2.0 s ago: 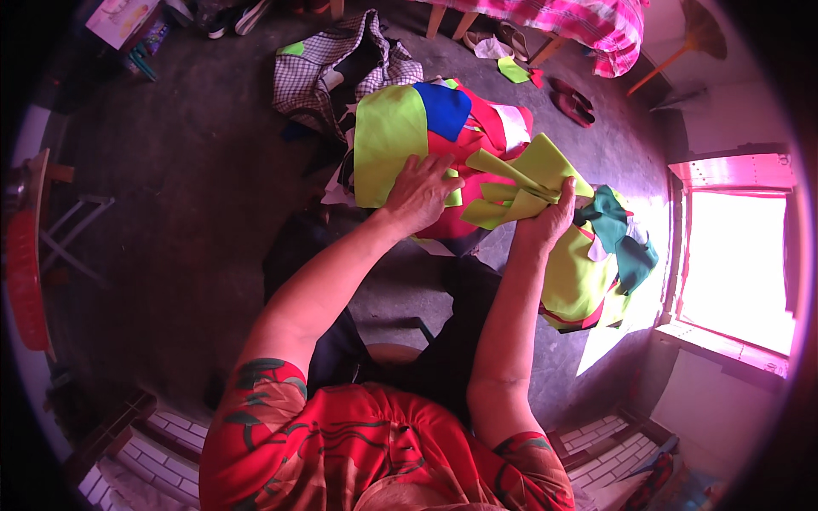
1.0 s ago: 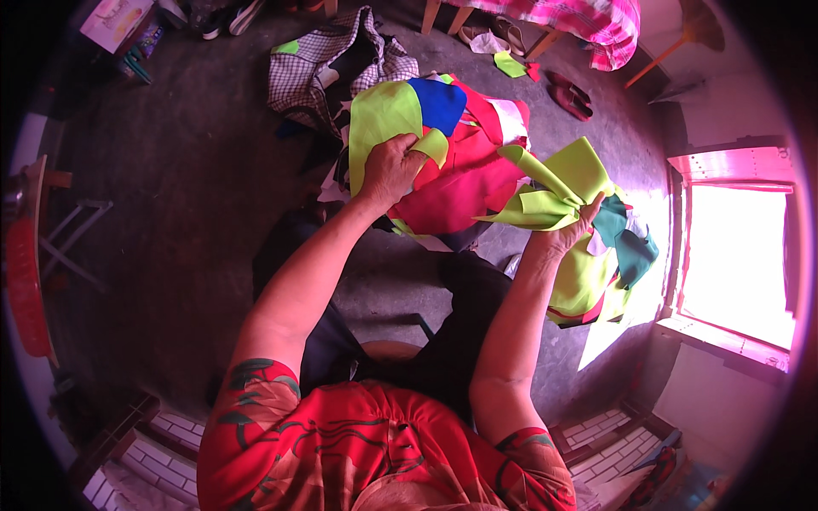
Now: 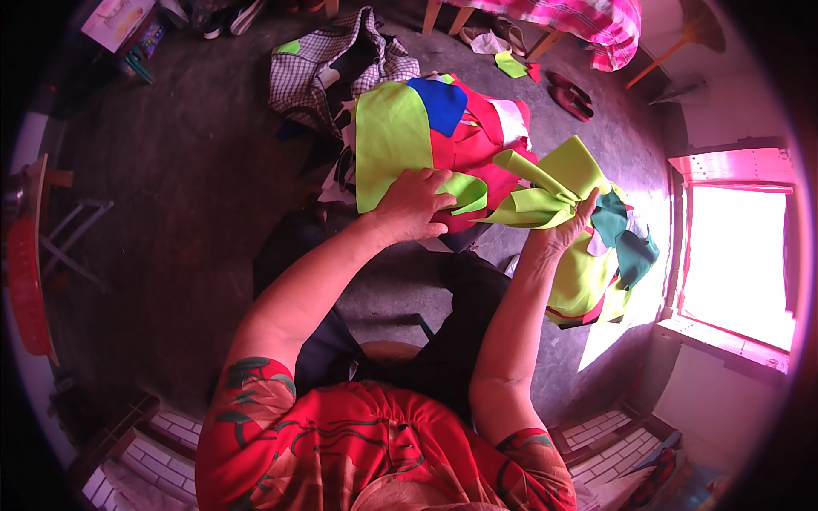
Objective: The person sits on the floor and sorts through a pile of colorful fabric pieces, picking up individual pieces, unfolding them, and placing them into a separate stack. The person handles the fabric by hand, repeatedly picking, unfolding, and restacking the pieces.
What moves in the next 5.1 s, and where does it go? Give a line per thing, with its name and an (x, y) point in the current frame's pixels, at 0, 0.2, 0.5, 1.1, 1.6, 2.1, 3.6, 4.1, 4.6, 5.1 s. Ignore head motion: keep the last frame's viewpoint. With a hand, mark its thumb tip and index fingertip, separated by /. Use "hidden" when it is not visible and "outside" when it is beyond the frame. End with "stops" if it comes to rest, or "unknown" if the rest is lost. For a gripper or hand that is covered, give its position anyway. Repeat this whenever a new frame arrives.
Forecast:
large lime green fabric piece: (391, 146) (391, 148) (391, 151) (388, 152) (389, 153) (289, 173) stops
bunch of lime green fabric pieces: (547, 192) (547, 192) (544, 191) (552, 194) (557, 199) (512, 185) (395, 226) (402, 217) (411, 212) (405, 207)
lime green fabric piece: hidden hidden hidden hidden hidden hidden (365, 102) (396, 116) (419, 139) (398, 135)
left hand: (440, 229)/(453, 201) (446, 233)/(462, 202) (459, 248)/(474, 210) (473, 246)/(491, 205) (481, 245)/(497, 210) (448, 138)/(472, 154) (347, 92)/(357, 88) (394, 124)/(400, 100) (417, 153)/(423, 125) (403, 141)/(406, 112)
right hand: (598, 194)/(584, 171) (598, 194)/(584, 172) (595, 192)/(581, 171) (601, 197)/(588, 176) (606, 202)/(593, 179) (564, 172)/(546, 151) (396, 206)/(399, 190) (413, 176)/(413, 154) (426, 169)/(417, 163) (431, 162)/(420, 168)

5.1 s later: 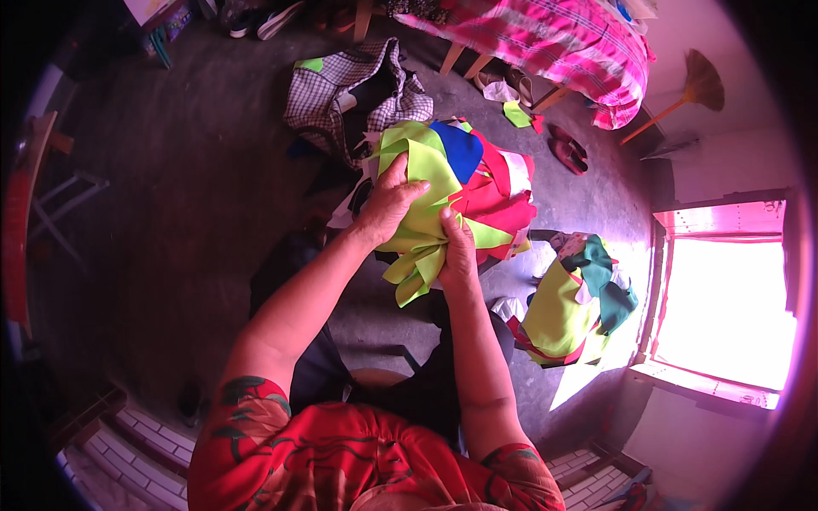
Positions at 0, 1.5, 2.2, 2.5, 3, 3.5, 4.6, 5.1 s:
bunch of lime green fabric pieces: (419, 245) (502, 117) (463, 176) (458, 205) (470, 241) (437, 252) (433, 264) (434, 261)
lime green fabric piece: (428, 179) hidden hidden (462, 150) (469, 155) stops
left hand: (429, 184)/(433, 156) (416, 158)/(412, 152) (415, 158)/(412, 152) (415, 157)/(411, 151) (418, 161)/(416, 156) (445, 199)/(446, 203) (410, 157)/(414, 149) (398, 143)/(393, 138)
right hand: (450, 207)/(437, 211) (546, 90)/(524, 81) (483, 148)/(468, 152) (475, 171)/(466, 172) (501, 201)/(488, 200) (480, 210)/(448, 205) (456, 213)/(445, 198) (451, 218)/(447, 204)

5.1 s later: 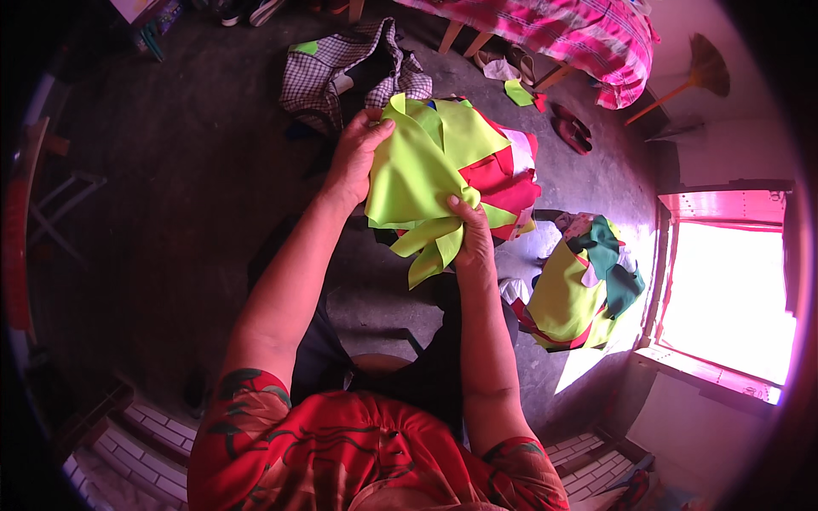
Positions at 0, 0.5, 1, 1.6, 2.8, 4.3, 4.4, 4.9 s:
bunch of lime green fabric pieces: (435, 243) (431, 235) (437, 229) (431, 239) (441, 238) (435, 251) (448, 242) (446, 231)
lime green fabric piece: (412, 172) (409, 155) (391, 147) (436, 179) (465, 179) (511, 165) stops
left hand: (393, 121)/(388, 117) (372, 111)/(369, 106) (393, 122)/(384, 109) (437, 172)/(444, 147) (412, 133)/(437, 140) (432, 159)/(432, 164) (440, 167)/(438, 174) (453, 210)/(453, 201)
right hand: (452, 198)/(447, 183) (463, 190)/(462, 185) (468, 191)/(463, 183) (451, 193)/(447, 178) (485, 191)/(470, 183) (478, 200)/(454, 195) (487, 195)/(465, 190) (499, 189)/(476, 179)

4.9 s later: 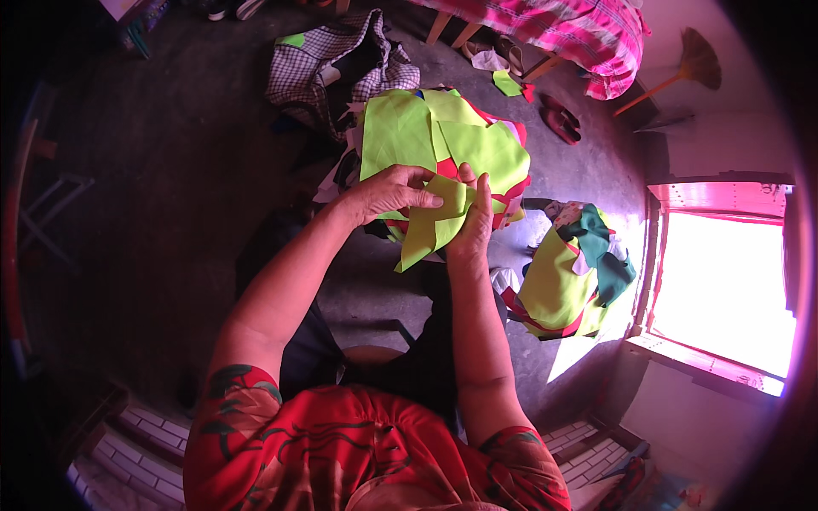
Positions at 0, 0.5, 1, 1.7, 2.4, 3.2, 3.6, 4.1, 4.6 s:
bunch of lime green fabric pieces: (435, 220) (427, 182) (440, 180) (450, 179) (468, 166) stops
left hand: (441, 199)/(442, 191) (431, 161)/(431, 151) (426, 152)/(423, 129) (417, 150)/(415, 135) (498, 233)/(503, 236) (496, 450)/(525, 418) (496, 456)/(536, 422) (507, 443)/(537, 417) (523, 421)/(508, 404)
right hand: (488, 177)/(464, 168) (452, 189)/(461, 167) (478, 186)/(492, 172) (480, 190)/(501, 174) (406, 202)/(423, 174) (400, 205)/(416, 175) stops

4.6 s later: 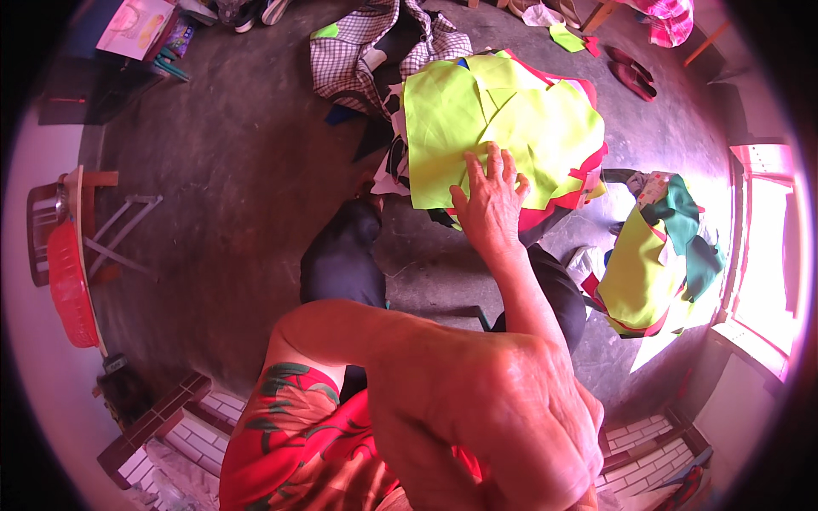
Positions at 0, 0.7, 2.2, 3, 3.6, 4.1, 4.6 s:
bunch of dark green and lilac fabric scraps: (684, 234) (684, 234) (684, 234) (683, 227) (679, 218) (681, 220) (690, 228)
left hand: outside/(480, 503) (588, 293)/(592, 310) (480, 179)/(487, 166) (482, 184)/(487, 168) stops
right hand: (459, 191)/(473, 154) (461, 185)/(477, 155) (658, 248)/(674, 231) (694, 245)/(698, 245) (717, 267)/(718, 266) (657, 236)/(671, 227) (702, 243)/(697, 236)

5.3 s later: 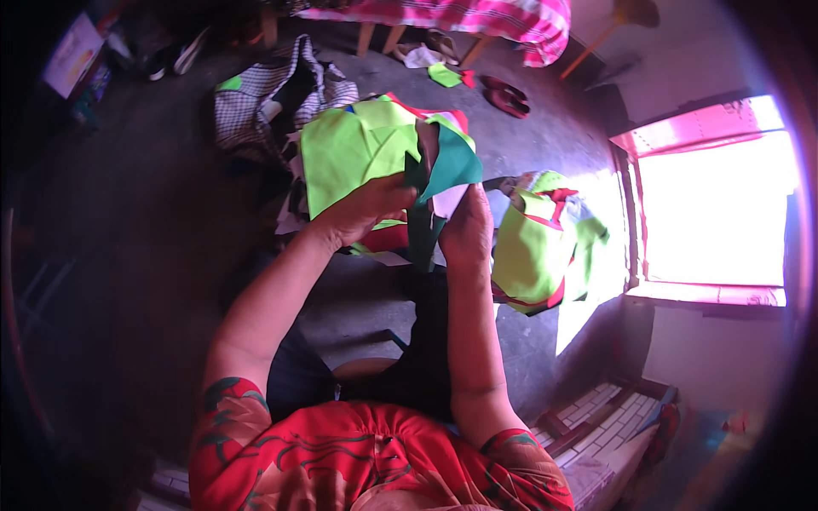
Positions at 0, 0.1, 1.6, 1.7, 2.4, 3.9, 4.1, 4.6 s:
bunch of dark green and lilac fabric scraps: (441, 179) (416, 172) (374, 161) (373, 162) (329, 130) (352, 152) stops
dark green fabric piece: hidden hidden hidden hidden (396, 195) (378, 209) stops
left hand: (413, 191)/(427, 183) (394, 166)/(411, 161) (373, 170)/(372, 146) (372, 169)/(372, 146) (330, 135)/(335, 115) (361, 155)/(364, 134) (360, 154)/(363, 137) (361, 157)/(362, 141)
right hand: (484, 182)/(468, 164) (456, 179)/(439, 161) (418, 175)/(398, 166) (417, 175)/(398, 166) (431, 173)/(425, 173) (397, 186)/(409, 165) (356, 217)/(378, 167) (363, 204)/(380, 169)

